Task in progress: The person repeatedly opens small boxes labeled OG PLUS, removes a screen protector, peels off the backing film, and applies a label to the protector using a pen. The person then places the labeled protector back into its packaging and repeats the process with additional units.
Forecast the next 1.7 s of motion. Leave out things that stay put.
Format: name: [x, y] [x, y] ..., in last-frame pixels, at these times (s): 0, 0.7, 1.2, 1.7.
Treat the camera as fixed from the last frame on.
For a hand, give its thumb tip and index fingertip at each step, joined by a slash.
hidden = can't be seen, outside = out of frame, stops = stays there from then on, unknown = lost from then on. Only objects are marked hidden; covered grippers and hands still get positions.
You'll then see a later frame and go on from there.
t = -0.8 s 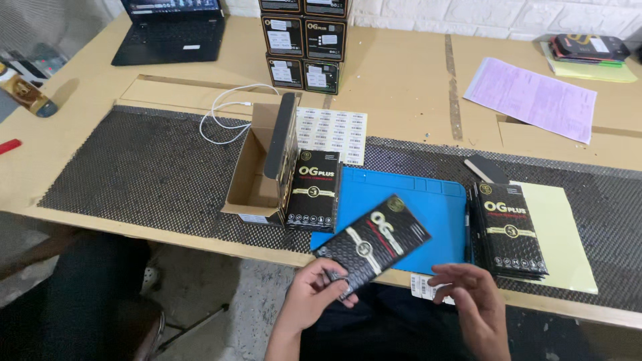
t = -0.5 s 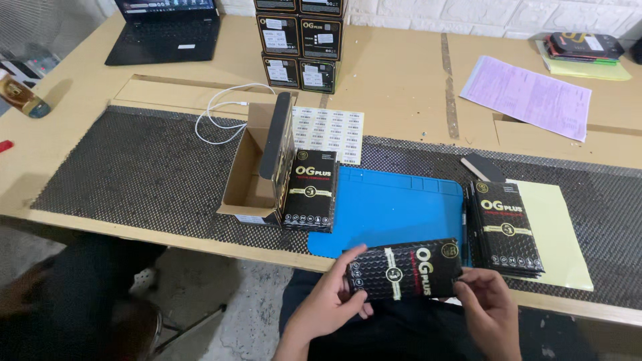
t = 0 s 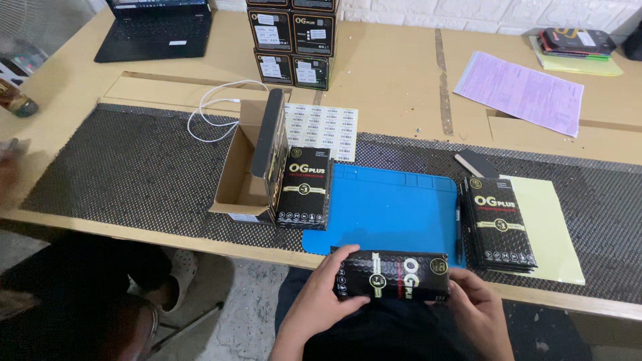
black OG PLUS box: [391, 276] [375, 257] [361, 205] [354, 212]
grey phone screen panel with orange flex cable: hidden [479, 273] [493, 262] [486, 264]
left hand: [368, 297]/[359, 246] [356, 286]/[344, 234] [372, 262]/[348, 219] [356, 257]/[336, 216]
right hand: [450, 281]/[438, 274] [508, 295]/[492, 291] [534, 289]/[523, 283] [527, 288]/[514, 280]

